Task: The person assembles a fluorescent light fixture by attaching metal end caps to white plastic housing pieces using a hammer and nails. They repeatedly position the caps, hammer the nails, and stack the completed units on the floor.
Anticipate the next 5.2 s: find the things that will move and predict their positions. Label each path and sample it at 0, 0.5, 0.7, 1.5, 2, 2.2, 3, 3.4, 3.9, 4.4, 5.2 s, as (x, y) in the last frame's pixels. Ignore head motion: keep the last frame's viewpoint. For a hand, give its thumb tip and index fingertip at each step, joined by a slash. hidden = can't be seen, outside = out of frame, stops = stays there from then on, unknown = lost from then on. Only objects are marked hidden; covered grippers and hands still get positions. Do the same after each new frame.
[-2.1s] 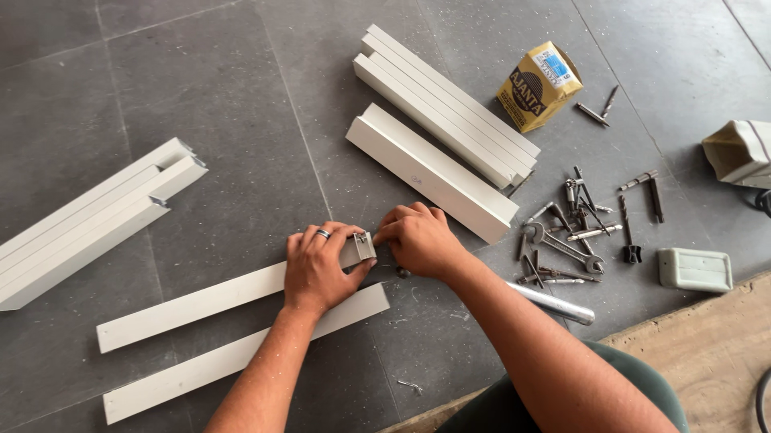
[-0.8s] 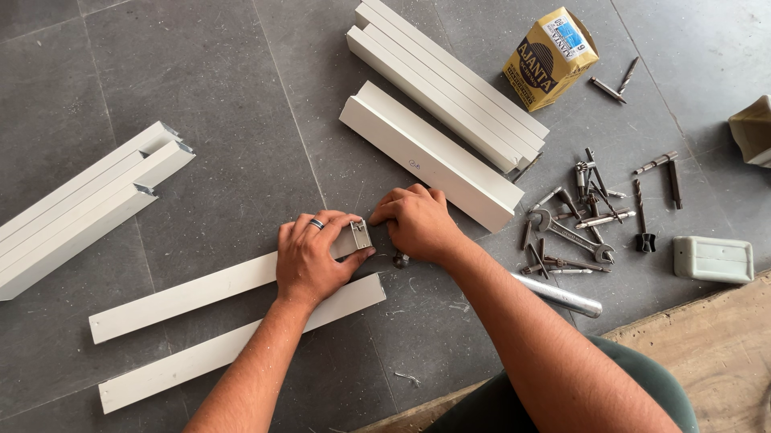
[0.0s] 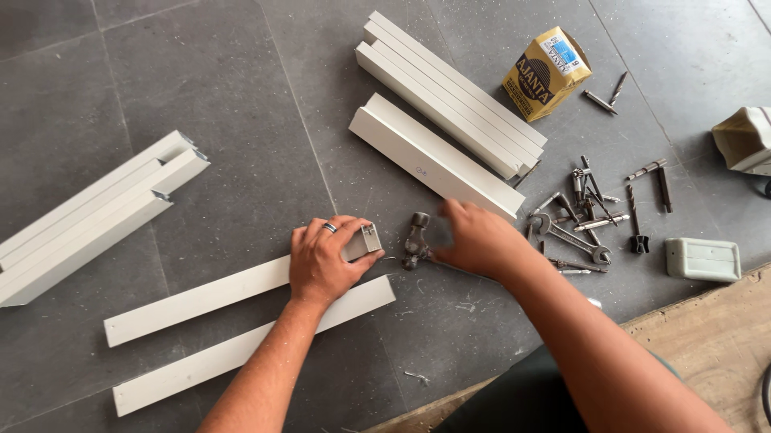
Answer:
ball-peen hammer with steel handle: (500, 271) (481, 230) (476, 240) (491, 242) (471, 222) (469, 224) (465, 230) (479, 257) (503, 274) (504, 250) (495, 251)
small metal end cap: (364, 243) (370, 239) (371, 238) (364, 236) (373, 285) (372, 287) (373, 288) (375, 289) (380, 284) (372, 272) (435, 262)
long white housing channel: (254, 345) (254, 345) (254, 345) (254, 345) (252, 338) (252, 338) (250, 340) (253, 339) (259, 333) (258, 326) (265, 310)
left hand: (379, 254)/(365, 224) (388, 249)/(372, 221) (387, 252)/(371, 220) (383, 242)/(364, 213) (392, 298)/(369, 263) (387, 300)/(367, 267) (388, 299)/(370, 268) (389, 298)/(374, 269) (396, 292)/(378, 261) (389, 279)/(370, 247) (301, 316)/(281, 270)
right hand: (437, 256)/(445, 218) (438, 222)/(457, 221) (415, 225)/(429, 199) (423, 212)/(438, 187) (413, 196)/(428, 182) (410, 197)/(427, 184) (407, 204)/(423, 190) (411, 245)/(421, 225) (432, 266)/(438, 234) (440, 235)/(454, 215) (426, 261)/(431, 238)

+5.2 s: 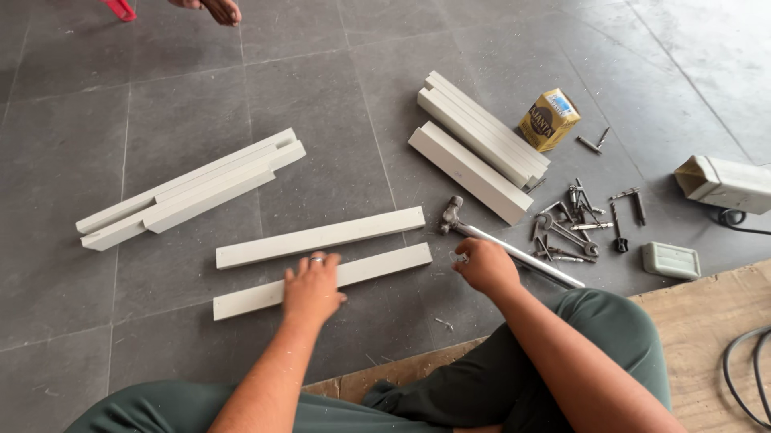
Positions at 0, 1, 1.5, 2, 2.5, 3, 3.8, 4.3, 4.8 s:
long white housing channel: (320, 237) (320, 237) (317, 249) (319, 254) (313, 261) (315, 257) (318, 258) (314, 259) (314, 276)
pair of short white housing channels: (470, 173) (470, 173) (470, 173) (470, 173) (470, 173) (464, 175) (369, 199) (367, 208) (357, 218)
left hand: (343, 299)/(333, 258) (348, 288)/(344, 262) (334, 288)/(323, 238) (334, 295)/(322, 242) (330, 297)/(318, 245) (329, 302)/(320, 247) (306, 302)/(302, 250) (297, 287)/(294, 263) (293, 283)/(302, 266)
right hand: (451, 266)/(456, 249) (448, 242)/(451, 233) (446, 241)/(450, 231) (448, 236)/(452, 225) (456, 219)/(463, 202) (483, 218)/(511, 188) (417, 233)/(426, 205) (417, 238)/(424, 212) (412, 240)/(415, 215)

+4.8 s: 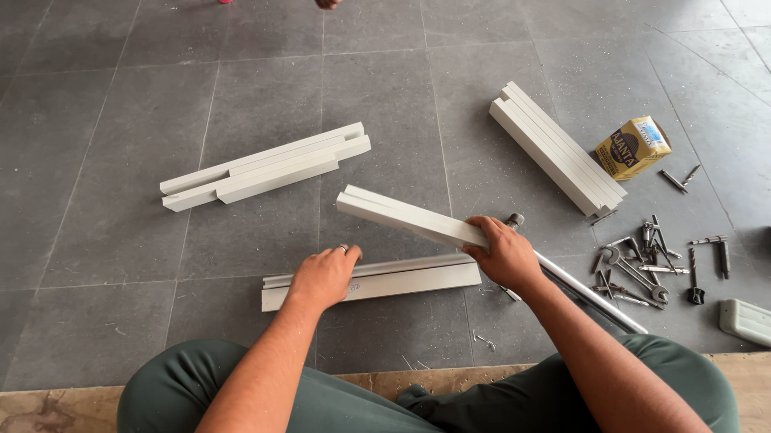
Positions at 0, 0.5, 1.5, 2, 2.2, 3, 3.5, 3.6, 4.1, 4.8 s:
long white housing channel: (369, 269) (367, 263) (368, 283) (362, 283) (365, 282) (319, 259) (27, 424) outside hidden hidden
long white housing channel: (371, 286) (372, 289) (372, 289) (366, 296) (368, 292) (322, 268) (45, 425) outside hidden hidden
pair of short white housing channels: (417, 219) (431, 203) (409, 226) (390, 271) (393, 271) (349, 251) (9, 426) outside hidden hidden
left hand: (341, 271)/(352, 256) (339, 279)/(364, 258) (357, 310)/(352, 264) (389, 297)/(377, 231) (377, 302)/(374, 265) (339, 269)/(349, 235) (95, 387)/(30, 384) (110, 385)/(37, 386) (164, 299)/(93, 258) (174, 189)/(171, 192)
right hand: (464, 249)/(471, 224) (476, 240)/(489, 214) (459, 253)/(468, 226) (447, 270)/(437, 252) (453, 276)/(440, 258) (441, 269)/(455, 214) (412, 236)/(418, 194) (387, 224)/(389, 183) (333, 195)/(298, 137) (375, 148)/(370, 139)

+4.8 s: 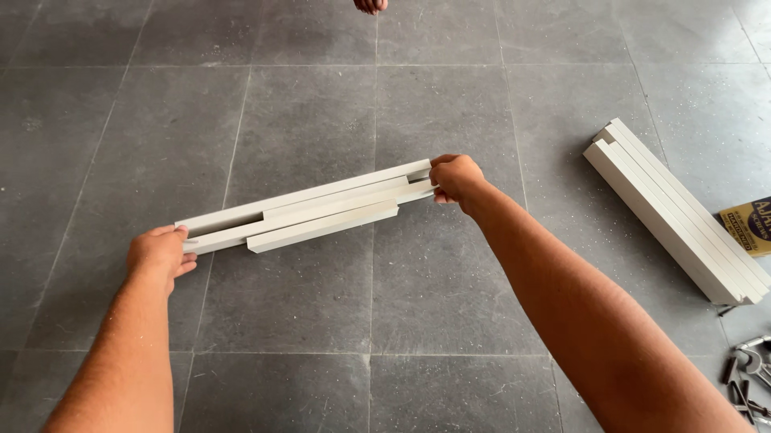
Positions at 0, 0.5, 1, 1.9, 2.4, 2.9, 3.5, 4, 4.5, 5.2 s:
small metal end cap: (625, 392) (625, 392) (625, 392) (625, 392) (613, 380) (602, 369) (563, 364) (559, 380) (570, 378) (534, 365)
long white housing channel: (304, 196) (384, 255) (412, 327) (411, 333) (411, 333) (408, 325) (424, 338) stops
long white housing channel: (308, 216) (385, 279) (408, 342) (402, 351) (399, 348) (394, 337) (404, 367) (398, 371) stops
left hand: (191, 214)/(188, 215) (243, 267)/(233, 265) (296, 320)/(272, 329) (411, 364)/(419, 296) (408, 363)/(412, 296) (410, 349)/(413, 292) (477, 368)/(467, 314) (538, 395)/(515, 340) (544, 381)/(525, 347) (511, 371)/(507, 337)
right hand: (432, 176)/(423, 163) (538, 240)/(535, 232) (528, 311)/(533, 299) (584, 318)/(583, 301) (528, 321)/(528, 308) (568, 363)/(580, 332) (538, 335)/(528, 327) (533, 359)/(524, 350) (552, 348)/(538, 347) (564, 320)/(546, 308)

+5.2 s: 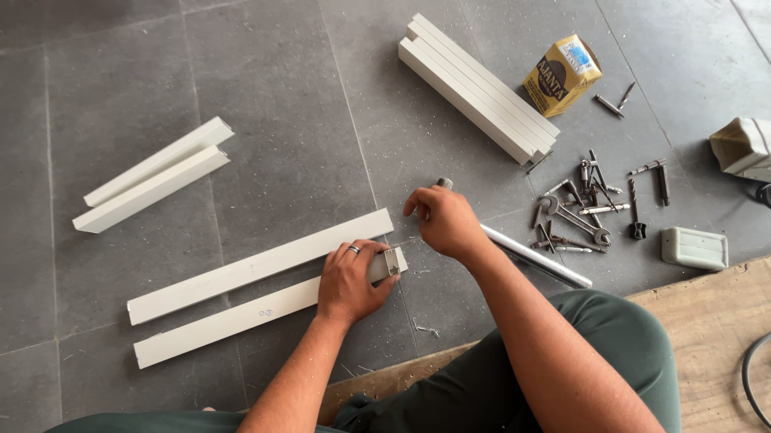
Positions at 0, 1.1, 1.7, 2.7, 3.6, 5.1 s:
small metal end cap: (385, 263) (369, 237) (383, 225) hidden (431, 237) (431, 237)
long white housing channel: (271, 308) (264, 298) (271, 288) (253, 289) (173, 380) (273, 303)
left hand: (393, 278)/(383, 249) (379, 250)/(360, 226) (399, 239)/(376, 218) (347, 250)/(327, 237) (259, 389)/(272, 316) (357, 278)/(347, 260)
right hand: (429, 220)/(411, 214) (391, 236)/(401, 247) (388, 212)/(390, 211) (384, 215)/(365, 217) (317, 337)/(295, 329) (567, 199)/(562, 195)

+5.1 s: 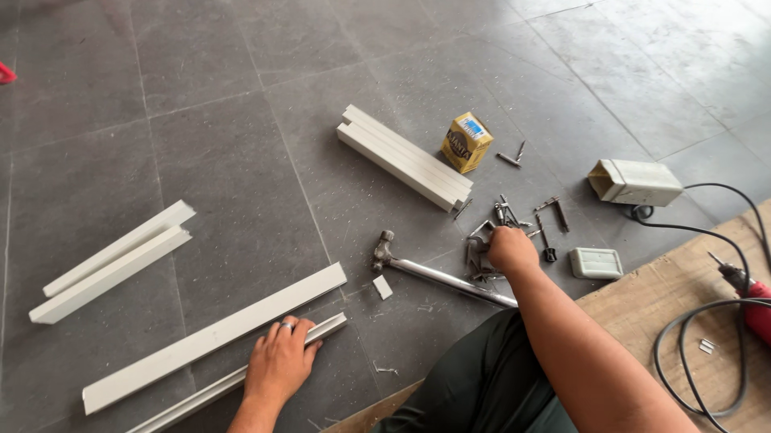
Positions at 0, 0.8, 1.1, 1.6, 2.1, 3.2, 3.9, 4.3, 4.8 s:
long white housing channel: (235, 380) (223, 390) (226, 391) (230, 393) (233, 394) (240, 394) (233, 404) stops
steel open-end wrench: (496, 250) (370, 320) (361, 321) (340, 316) (330, 306) (348, 303) (342, 300) (366, 315) (369, 314)
left hand: (319, 343)/(309, 327) (335, 336)/(321, 321) (339, 337)/(325, 320) (344, 335)/(329, 318) (347, 335)/(334, 318) (353, 338)/(334, 319) (348, 346)/(330, 327) stops
right hand: (493, 243)/(490, 240) (372, 316)/(368, 310) (354, 311)/(355, 325) (351, 313)/(359, 327) (354, 308)/(359, 324) (354, 311)/(351, 304) (340, 303)/(342, 305) (359, 323)/(372, 309) (362, 322)/(374, 308)

